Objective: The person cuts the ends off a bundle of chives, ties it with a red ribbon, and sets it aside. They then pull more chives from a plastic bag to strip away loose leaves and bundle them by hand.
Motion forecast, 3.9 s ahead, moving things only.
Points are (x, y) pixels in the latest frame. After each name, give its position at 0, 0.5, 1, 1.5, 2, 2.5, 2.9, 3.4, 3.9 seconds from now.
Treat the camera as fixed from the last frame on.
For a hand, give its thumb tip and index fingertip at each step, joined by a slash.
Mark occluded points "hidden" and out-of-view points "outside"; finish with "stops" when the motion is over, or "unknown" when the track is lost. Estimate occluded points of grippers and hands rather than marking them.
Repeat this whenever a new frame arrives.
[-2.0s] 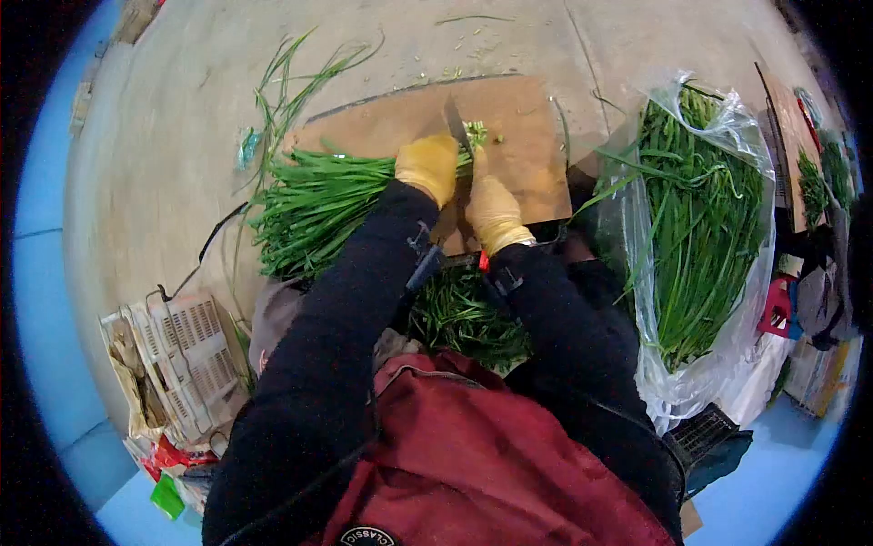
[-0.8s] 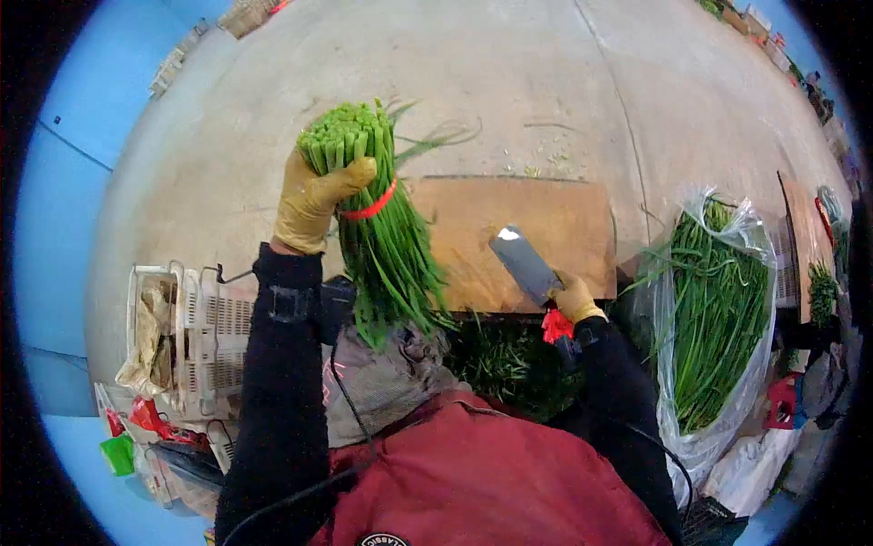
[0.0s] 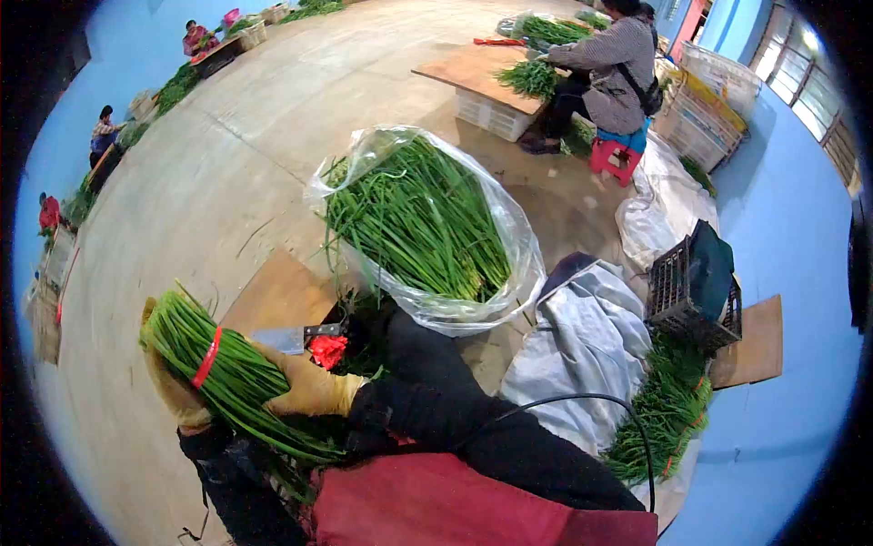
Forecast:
chive bundle tied with red ribbon: (232, 375) (330, 359) (583, 350) (581, 401) (665, 419) (685, 408) (685, 408) hidden hidden
left hand: (147, 336)/(161, 305) (127, 284)/(129, 271) (221, 298)/(225, 288) (261, 277)/(264, 270) (278, 261)/(284, 261) (282, 280)/(285, 275) (249, 323)/(251, 316) (228, 386)/(234, 386) (259, 404)/(268, 407)
right hand: (270, 410)/(249, 346) (355, 396)/(338, 321) (608, 353)/(610, 345) (599, 407)/(597, 411) (684, 416)/(680, 439) (627, 409)/(628, 408) (618, 364)/(617, 358) (526, 347)/(517, 342) (340, 357)/(332, 347)

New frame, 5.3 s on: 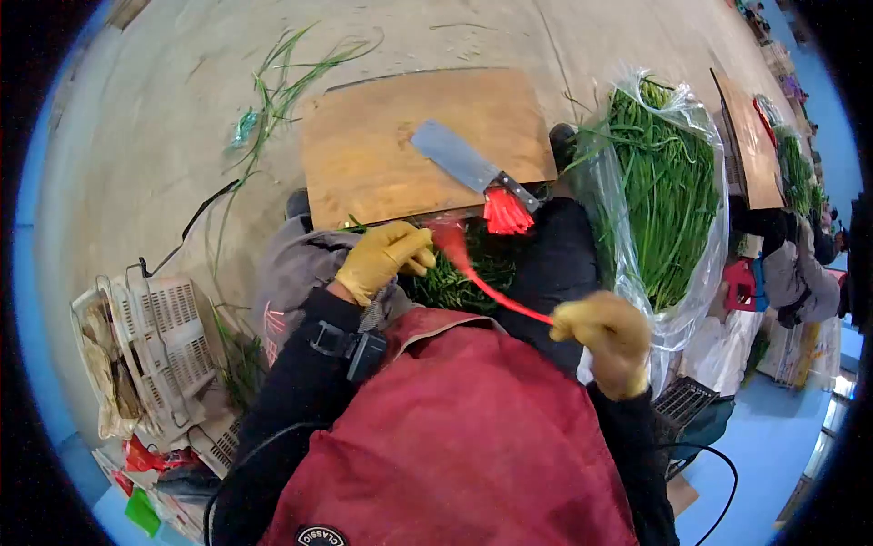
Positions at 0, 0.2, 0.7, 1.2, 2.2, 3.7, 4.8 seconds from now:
single red ribbon: (494, 293) (479, 289) (423, 238) (432, 221) (530, 177) (512, 146) (512, 146)
left hand: (424, 236)/(428, 248) (409, 211)/(442, 243) (359, 171)/(376, 170) (371, 141)/(376, 136) (435, 184)/(437, 190) (457, 190)/(451, 187) (454, 203)/(452, 203)
right hand: (571, 328)/(561, 317) (552, 329)/(541, 313) (508, 330)/(499, 322) (509, 303)/(501, 291) (589, 232)/(577, 230) (628, 285)/(672, 274) (645, 280)/(662, 267)

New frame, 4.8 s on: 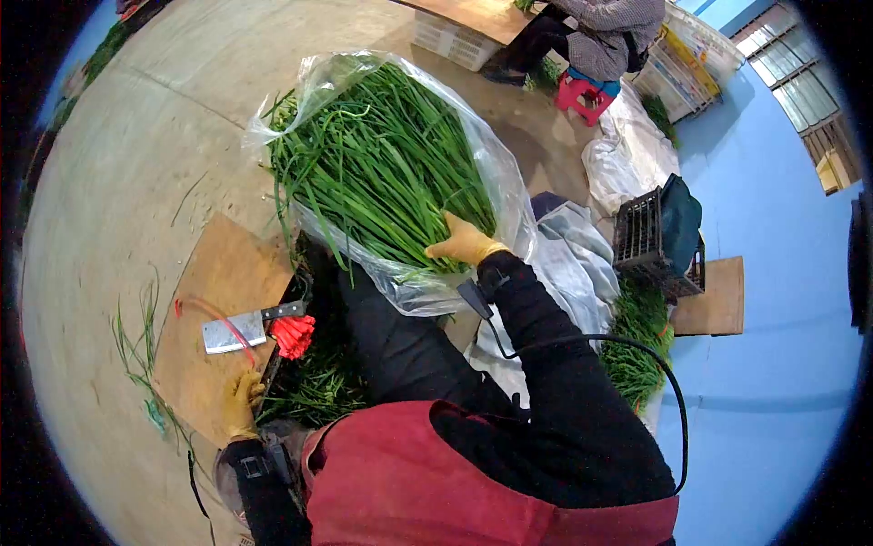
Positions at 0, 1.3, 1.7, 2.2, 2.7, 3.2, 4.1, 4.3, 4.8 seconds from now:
loose bunch of chives: hidden (404, 204) (381, 209) (427, 157) (480, 151) (500, 152) (407, 174) (379, 219) (356, 252)
left hand: (249, 377)/(252, 374) (258, 360)/(266, 359) (270, 354)/(275, 348) (273, 335)/(280, 331) (378, 293)/(374, 268) (426, 291)/(428, 274) (408, 224)/(423, 209) (326, 226)/(373, 201) (277, 237)/(337, 180)
right hand: (430, 251)/(444, 214) (448, 245)/(445, 228) (428, 275)/(434, 228) (499, 201)/(484, 173) (526, 226)/(516, 205) (552, 235)/(534, 215) (515, 284)/(482, 231) (491, 306)/(468, 264) (499, 324)/(463, 280)

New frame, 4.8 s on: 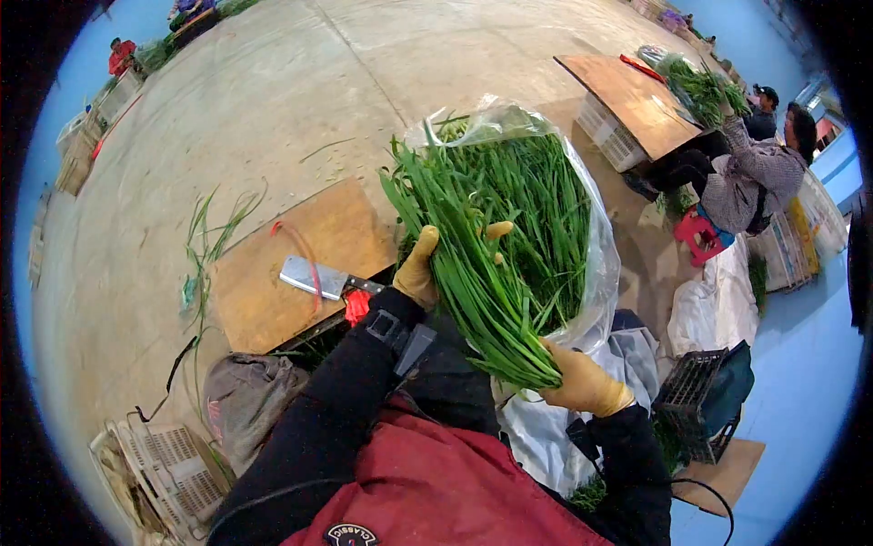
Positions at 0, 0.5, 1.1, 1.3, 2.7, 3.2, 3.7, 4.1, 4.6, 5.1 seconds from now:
loose bunch of chives: (471, 273) (426, 285) (203, 368) (170, 411) (163, 409) (153, 342) (186, 313) (157, 330) (156, 388) (165, 375)
left hand: (426, 228)/(486, 213) (391, 243)/(417, 225) (184, 402)/(168, 375) (176, 437)/(171, 415) (188, 443)/(191, 417) (129, 300)/(128, 296) (167, 288)/(170, 284) (134, 307)/(135, 296) (126, 368)/(125, 344) (154, 355)/(146, 332)
right hand: (542, 388)/(534, 340) (524, 390)/(513, 349) (361, 409)/(331, 351) (361, 380)/(347, 342) (231, 386)/(207, 364) (367, 344)/(362, 331) (358, 364)/(352, 355) (303, 341)/(299, 325) (163, 359)/(156, 358) (166, 356)/(163, 350)

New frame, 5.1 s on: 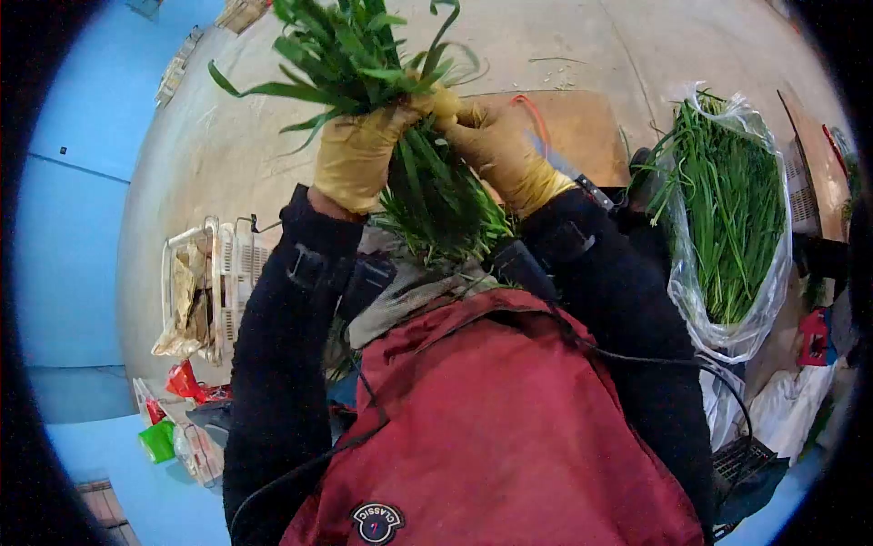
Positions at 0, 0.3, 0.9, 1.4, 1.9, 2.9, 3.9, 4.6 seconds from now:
loose bunch of chives: (409, 150) (331, 134) (391, 127) (351, 146) (316, 130) (319, 76) (324, 124) (293, 109)
left hand: (415, 119)/(423, 89) (207, 63)/(233, 77) outside (196, 33)/(221, 18) (176, 32)/(190, 22) outside outside outside
right hand: (430, 129)/(418, 125) (565, 115)/(545, 106) (676, 85)/(617, 38) (498, 160)/(452, 196) (514, 214)/(490, 212) (467, 163)/(443, 156) (477, 222)/(440, 145) (518, 245)/(510, 222)

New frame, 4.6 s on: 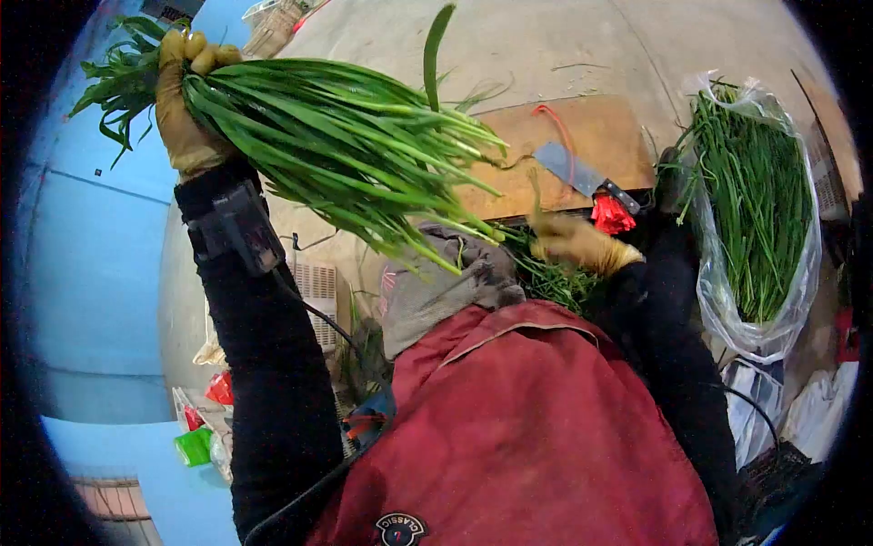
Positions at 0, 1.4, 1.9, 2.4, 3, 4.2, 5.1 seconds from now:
loose bunch of chives: (314, 136) (370, 65) (324, 80) (324, 100) (345, 126) (335, 143) (350, 173)
left hand: (171, 49)/(185, 48) (200, 25)/(221, 4) (183, 44)/(204, 26) (198, 57)/(205, 47) (197, 96)/(203, 85) (212, 95)/(222, 91) (196, 133)/(215, 133)
right hand: (538, 251)/(532, 230) (466, 178)/(453, 160) (558, 301)/(553, 267) (498, 260)/(492, 255) (535, 129)/(511, 122) (470, 194)/(470, 192) (476, 181)/(458, 154)

